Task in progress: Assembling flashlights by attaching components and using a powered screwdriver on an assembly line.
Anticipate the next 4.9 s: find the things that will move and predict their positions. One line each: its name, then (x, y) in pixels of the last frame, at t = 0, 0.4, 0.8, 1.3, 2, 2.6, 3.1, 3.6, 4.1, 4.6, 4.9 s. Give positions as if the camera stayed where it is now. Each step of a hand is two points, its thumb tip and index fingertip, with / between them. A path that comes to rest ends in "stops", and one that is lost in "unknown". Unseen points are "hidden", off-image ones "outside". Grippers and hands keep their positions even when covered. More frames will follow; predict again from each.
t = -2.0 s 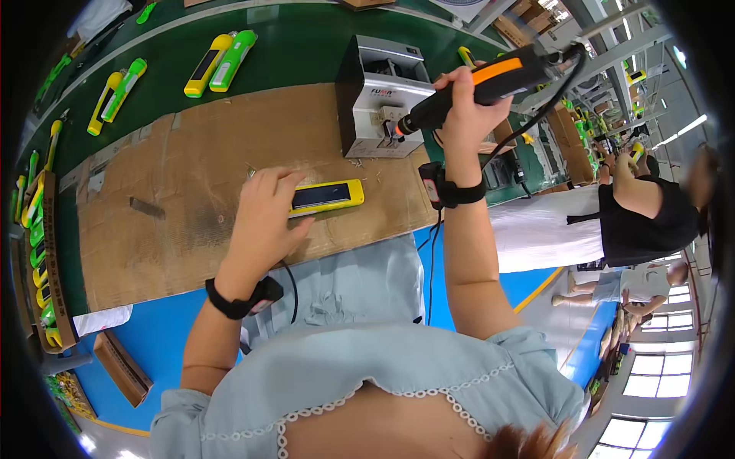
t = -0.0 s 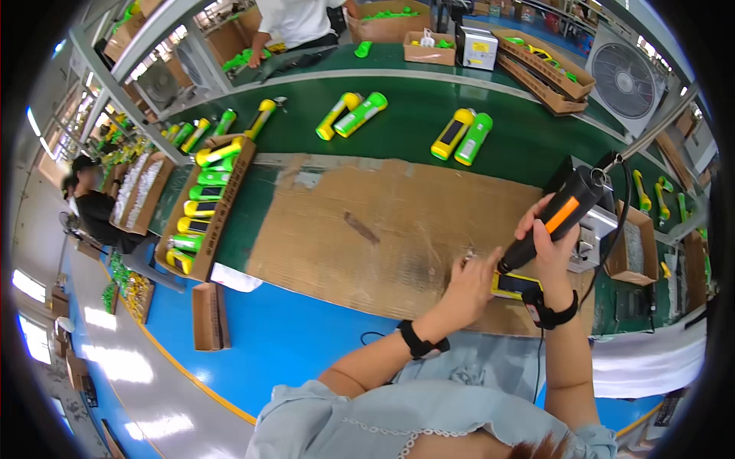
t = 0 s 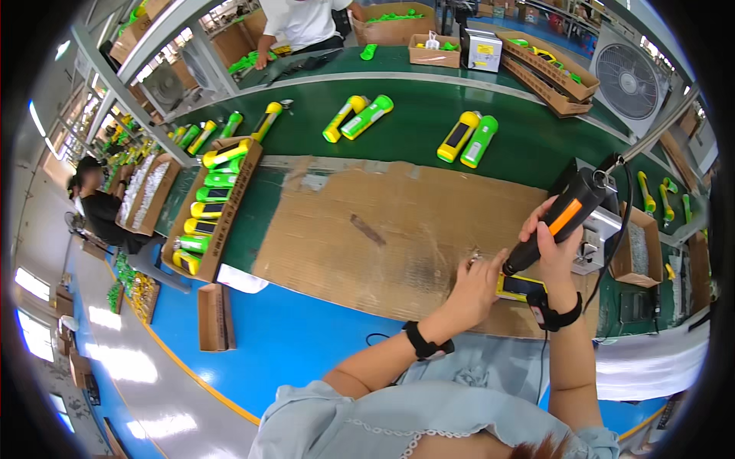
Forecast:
black and orange electric screwdriver: (557, 220) (577, 227) (655, 236) (637, 212) (584, 271) (570, 264) (568, 259) (579, 258) (561, 224) (639, 298) (627, 302)
yellow and green solar flashlight: (513, 287) (512, 282) (515, 285) (514, 286) (506, 283) (498, 282) (499, 282) (504, 286) (501, 280) (513, 301) (512, 305)
left hand: (496, 296)/(501, 250) (495, 292)/(503, 251) (479, 288)/(493, 263) (478, 288)/(492, 263) (483, 289)/(495, 265) (483, 287)/(493, 264) (484, 288)/(494, 265) (477, 289)/(493, 265) (479, 286)/(494, 258) (487, 310)/(495, 290) (483, 312)/(493, 293)
right hand: (534, 222)/(545, 204) (555, 224)/(570, 204) (647, 213)/(656, 217) (630, 192)/(634, 197) (564, 264)/(586, 239) (540, 256)/(565, 234) (538, 253)/(563, 234) (560, 245)/(581, 227) (530, 222)/(547, 206) (656, 297)/(658, 261) (624, 289)/(636, 278)

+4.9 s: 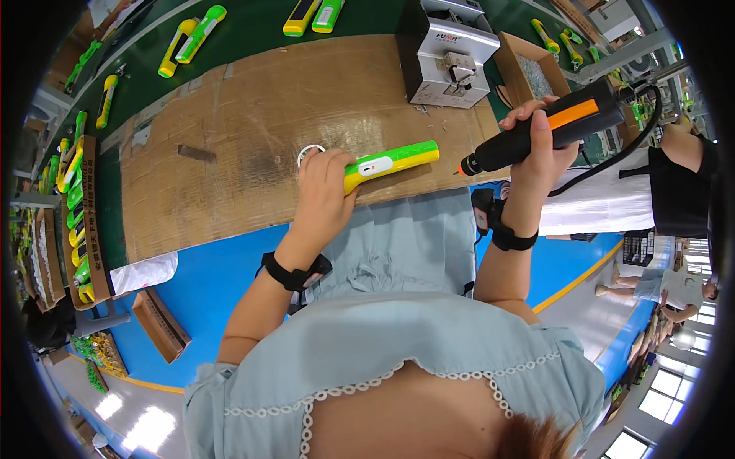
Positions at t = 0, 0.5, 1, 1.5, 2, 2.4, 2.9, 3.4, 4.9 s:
black and orange electric screwdriver: (544, 127) (537, 127) (533, 115) (535, 119) (527, 126) (534, 135) (534, 141) (533, 143) (540, 72)
yellow and green solar flashlight: (379, 165) (340, 63) (387, 3) stops
yellow and green solar flashlight: (301, 15) (301, 15) (314, 4) (271, 59) (272, 97) stops
yellow and green solar flashlight: (328, 14) (328, 14) (339, 7) (295, 68) (299, 100) (299, 100) (299, 100) (299, 100) (359, 122)
yellow and green solar flashlight: (176, 48) (176, 48) (176, 48) (176, 48) (185, 38) (180, 58) (145, 88) (143, 99) (197, 126)
yellow and green solar flashlight: (200, 33) (200, 33) (200, 33) (200, 33) (209, 28) (199, 38) (175, 98) (201, 110) (230, 108)
left hand: (357, 187)/(354, 161) (341, 81)/(309, 74) (342, 15)/(312, 3) (301, 101)/(264, 61) (216, 48)/(196, 36) (197, 56)/(184, 55) (126, 112)/(156, 104) (113, 150)/(163, 138) (365, 171)/(372, 142)
right hand: (534, 109)/(547, 96) (510, 118)/(531, 104) (514, 112)/(529, 98) (513, 113)/(531, 98) (509, 122)/(528, 104) (517, 128)/(536, 112) (516, 134)/(534, 117) (514, 134)/(532, 117) (533, 53)/(537, 42)

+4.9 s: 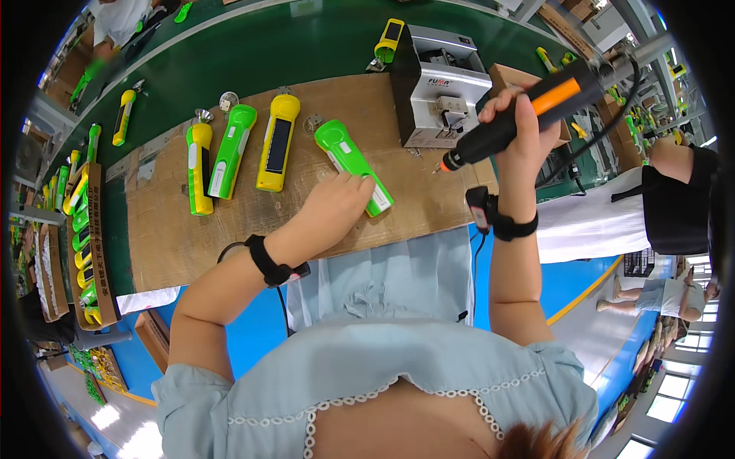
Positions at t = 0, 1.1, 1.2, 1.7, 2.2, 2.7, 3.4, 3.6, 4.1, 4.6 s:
black and orange electric screwdriver: (525, 115) (491, 127) (488, 126) (475, 124) (540, 86) (507, 93) (519, 74) (505, 102) (485, 124) (461, 118)
yellow and green solar flashlight: (353, 168) (357, 166) (357, 166) (359, 167) (355, 184) (358, 190) (357, 205) stops
left hand: (360, 214)/(365, 186) (385, 143)/(374, 147) (385, 143)/(374, 147) (385, 142)/(375, 146) (380, 161)/(370, 162) (378, 226)/(377, 203) (403, 204)/(399, 179) stops
right hand: (517, 97)/(522, 82) (471, 117)/(492, 94) (465, 117)/(487, 94) (451, 120)/(466, 96) (523, 60)/(548, 60) (500, 65)/(505, 61) (504, 47)/(517, 47) (505, 76)/(507, 67) (474, 111)/(475, 86) (429, 129)/(429, 104)

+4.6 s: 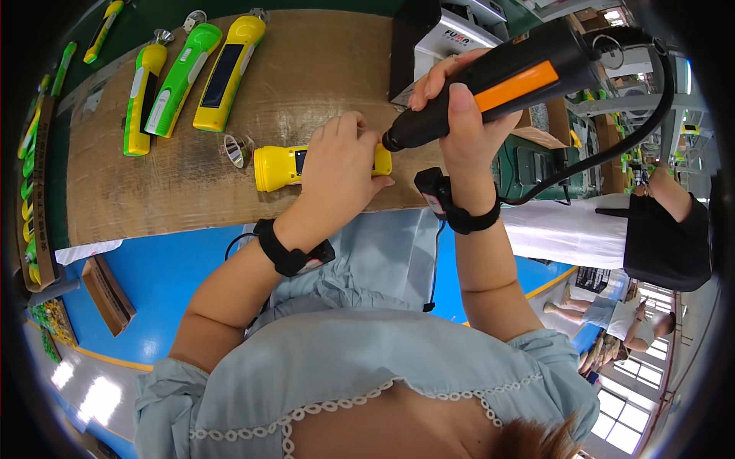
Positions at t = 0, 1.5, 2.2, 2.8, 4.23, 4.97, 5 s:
black and orange electric screwdriver: (494, 86) (501, 161) (437, 122) (577, 62) (483, 80) (410, 61) (410, 60)
yellow and green solar flashlight: (323, 164) (336, 159) (333, 160) (347, 157) (349, 163) (348, 156) (348, 154)
left hand: (383, 177)/(376, 139) (339, 178)/(331, 145) (341, 181)/(330, 145) (314, 182)/(315, 139) (328, 180)/(328, 141) (324, 175)/(323, 137) (323, 174)/(323, 136)
right hand: (448, 87)/(454, 56) (449, 155)/(501, 95) (365, 136)/(411, 90) (560, 27)/(578, 43) (419, 60)/(461, 35) (358, 67)/(382, 30) (360, 67)/(383, 30)

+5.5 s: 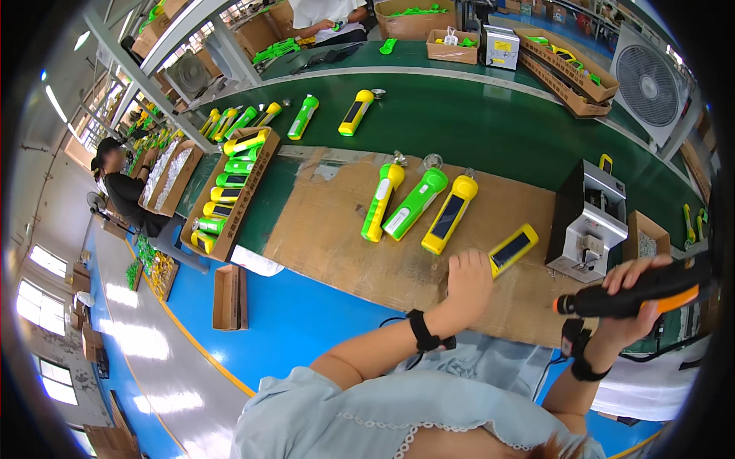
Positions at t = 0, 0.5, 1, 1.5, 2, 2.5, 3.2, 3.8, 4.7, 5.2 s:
black and orange electric screwdriver: (634, 293) (636, 276) (656, 262) (639, 240) (620, 317) (614, 314) (611, 307) (611, 296) (611, 305) (611, 306)
yellow and green solar flashlight: (449, 215) (444, 214) (479, 268) (508, 305) (508, 296) stops
yellow and green solar flashlight: (503, 256) (551, 157) stops
left hand: (489, 281)/(483, 259) (490, 216)/(481, 191) (485, 318)/(492, 261) (509, 323)/(517, 295) (518, 311)/(521, 287) (520, 317)/(523, 289) (523, 316)/(538, 295) (524, 318)/(542, 307) (528, 314)/(541, 297) (528, 315)/(541, 297)
right hand: (648, 305)/(651, 256) (627, 278)/(640, 256) (657, 244)/(669, 237) (638, 212)/(650, 214) (618, 305)/(633, 289) (613, 303)/(630, 287) (624, 334)/(623, 283) (626, 318)/(621, 271) (610, 319)/(623, 280) (614, 319)/(625, 279)

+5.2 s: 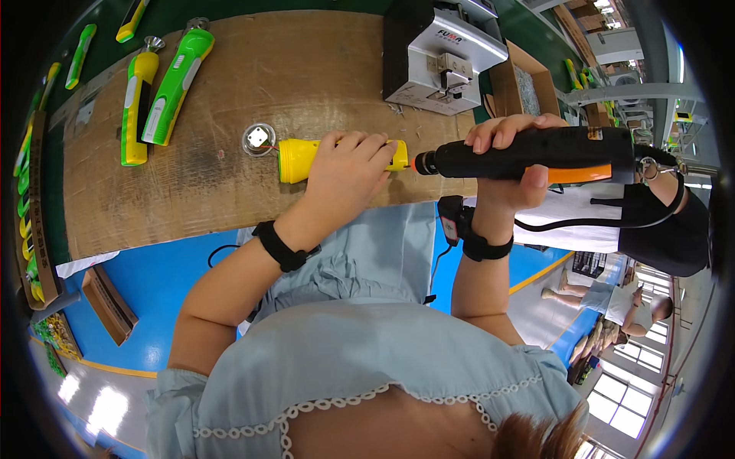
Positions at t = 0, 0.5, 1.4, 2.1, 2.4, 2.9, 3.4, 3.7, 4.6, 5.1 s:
black and orange electric screwdriver: (525, 155) (511, 157) (560, 70) (528, 113) (537, 125) (524, 100) (502, 116) (493, 106) (577, 73) (559, 63)
yellow and green solar flashlight: (342, 158) (340, 167) (340, 164) (341, 163) (343, 174) (335, 168) (351, 160) (346, 154) (338, 157) (340, 160)
left hand: (382, 174)/(393, 148) (391, 185)/(391, 156) (388, 176)/(388, 152) (388, 176)/(391, 151) (384, 187)/(392, 166) (379, 185)/(390, 162) (398, 180)/(402, 148) (393, 174)/(398, 142) (388, 170)/(390, 137) (320, 184)/(312, 146)
right hand: (542, 178)/(536, 115) (456, 177)/(487, 132) (550, 44)/(558, 45) (521, 95)/(528, 78) (535, 108)/(536, 87) (524, 85)/(525, 70) (503, 100)/(509, 83) (482, 94)/(494, 77) (574, 49)/(577, 48) (538, 32)/(553, 41)

